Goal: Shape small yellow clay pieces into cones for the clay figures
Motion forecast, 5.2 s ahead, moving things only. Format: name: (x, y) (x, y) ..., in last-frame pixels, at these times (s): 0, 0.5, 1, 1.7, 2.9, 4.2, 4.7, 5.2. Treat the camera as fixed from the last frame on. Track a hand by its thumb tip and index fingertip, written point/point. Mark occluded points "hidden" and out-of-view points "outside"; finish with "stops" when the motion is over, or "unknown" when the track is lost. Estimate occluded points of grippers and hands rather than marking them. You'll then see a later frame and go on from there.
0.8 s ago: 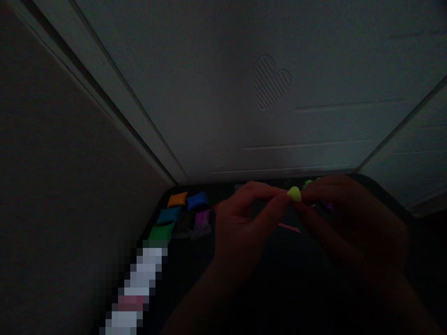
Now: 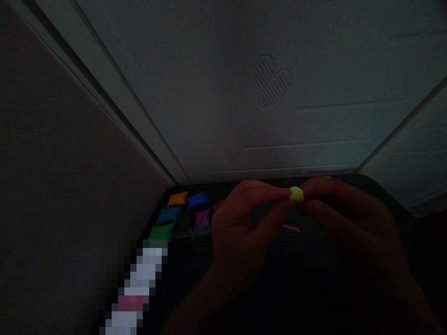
small yellow clay cone: (297, 194) (293, 192) (291, 194) (294, 201) (296, 202) (293, 198) (291, 197) (272, 186)
left hand: (288, 204)/(297, 195) (288, 204)/(297, 189) (286, 203)/(293, 187) (290, 207)/(297, 199) (294, 217)/(301, 198) (290, 210)/(299, 196) (289, 206)/(295, 194) (263, 178)/(268, 188)
right hand: (303, 208)/(295, 198) (305, 210)/(293, 193) (303, 211)/(293, 196) (296, 215)/(290, 204) (296, 209)/(297, 205) (288, 211)/(288, 206) (296, 207)/(289, 198) (296, 202)/(291, 190)

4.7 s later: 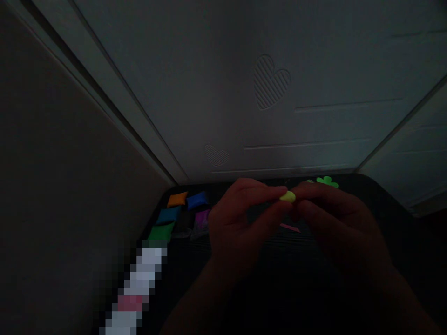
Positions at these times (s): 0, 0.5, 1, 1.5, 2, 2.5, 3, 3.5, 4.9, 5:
small yellow clay cone: (288, 196) (270, 186) (288, 198) (289, 199) (289, 200) (288, 200) (291, 197) (289, 198) stops
left hand: (286, 206)/(292, 194) (261, 178)/(266, 188) (281, 195)/(280, 196) (283, 199)/(287, 193) (286, 199)/(285, 195) (284, 198)/(287, 194) (285, 200)/(288, 189) (285, 198)/(282, 191) (282, 197)/(280, 190) (277, 191)/(278, 188)
right hand: (293, 207)/(285, 198) (293, 202)/(288, 190) (286, 207)/(281, 197) (295, 202)/(289, 198) (296, 204)/(290, 196) (296, 203)/(289, 194) (296, 200)/(291, 190) (294, 199)/(290, 187) (294, 198)/(287, 195) (293, 200)/(289, 195)

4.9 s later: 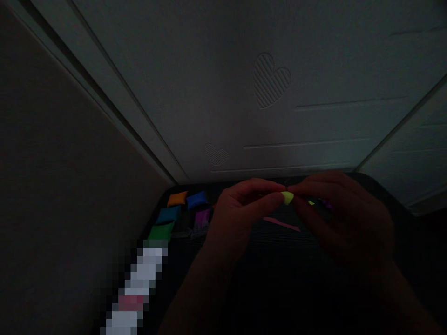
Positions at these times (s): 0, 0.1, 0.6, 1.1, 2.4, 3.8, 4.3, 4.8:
small yellow clay cone: (287, 197) (287, 197) (289, 198) (278, 190) (272, 187) (270, 240) stops
clear bag of reddish-brown clay: (217, 206) (217, 206) (217, 206) (217, 206) hidden hidden (259, 230) (271, 235)
left hand: (283, 196)/(281, 188) (277, 190)/(279, 186) (281, 196)/(280, 192) (272, 185)/(278, 184) (268, 188)/(265, 181) (226, 215)/(234, 211) (258, 227)/(256, 226) (272, 244)/(270, 225)
right hand: (294, 196)/(288, 193) (294, 198)/(290, 193) (293, 199)/(289, 192) (295, 199)/(293, 183) (431, 203)/(405, 175) (292, 209)/(285, 206) (272, 239)/(266, 237) (273, 237)/(273, 241)

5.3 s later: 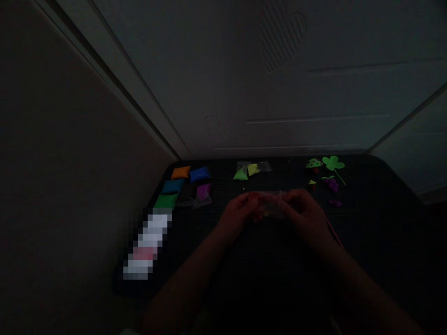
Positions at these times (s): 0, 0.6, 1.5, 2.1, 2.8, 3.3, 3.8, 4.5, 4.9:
left hand: (258, 200)/(262, 198) (254, 196)/(259, 195) (258, 199)/(262, 200) (258, 202)/(262, 202) (262, 203)/(264, 205) (262, 204)/(265, 204) (265, 206)/(269, 206) (267, 210)/(268, 209) (266, 209)/(266, 210)
right hand: (279, 203)/(284, 202) (277, 205)/(272, 202) (275, 210)/(268, 199) (275, 206)/(266, 200) (272, 211)/(265, 202) (269, 212)/(264, 203) (270, 213)/(264, 205) stops

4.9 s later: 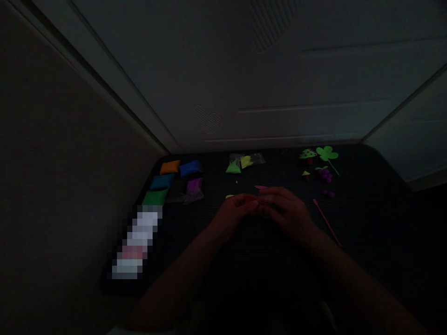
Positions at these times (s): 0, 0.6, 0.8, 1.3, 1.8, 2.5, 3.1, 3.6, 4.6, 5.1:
clear bag of reddish-brown clay: (254, 204) (245, 190) (254, 197) (255, 201) (254, 203) (257, 198) (228, 176) (213, 171) (217, 176) (219, 175)
small reddish-brown clay piece: hidden hidden hidden hidden hidden hidden (271, 186) (276, 184) (278, 186) (281, 187)
left hand: (259, 202)/(260, 203) (242, 187)/(243, 189) (248, 192)/(249, 194) (256, 198)/(257, 198) (259, 201)/(260, 201) (254, 197)/(255, 197) (222, 176)/(224, 177) (210, 169)/(212, 174) (225, 178)/(215, 170) (229, 182)/(215, 170)
right hand: (263, 206)/(257, 201) (276, 190)/(273, 191) (271, 197)/(268, 189) (264, 206)/(254, 196) (262, 206)/(253, 198) (266, 202)/(261, 201) (280, 188)/(275, 178) (281, 182)/(278, 180) (282, 183)/(281, 178) (288, 177)/(285, 184)

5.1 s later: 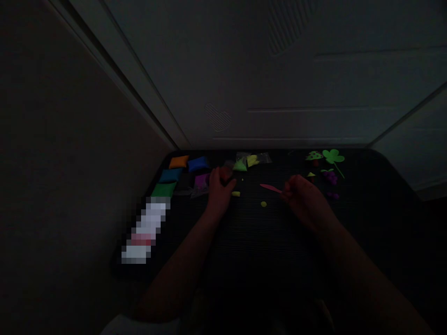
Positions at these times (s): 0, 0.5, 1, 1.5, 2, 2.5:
left hand: (235, 179)/(222, 167) (234, 179)/(224, 165) (232, 178)/(225, 166) (231, 177)/(225, 166) (245, 182)/(245, 174) (223, 130)/(260, 114)
right hand: (293, 176)/(291, 183) (288, 185)/(290, 178) (296, 180)/(295, 186) (290, 184)/(290, 188) (279, 189)/(282, 193) (248, 206)/(242, 176)

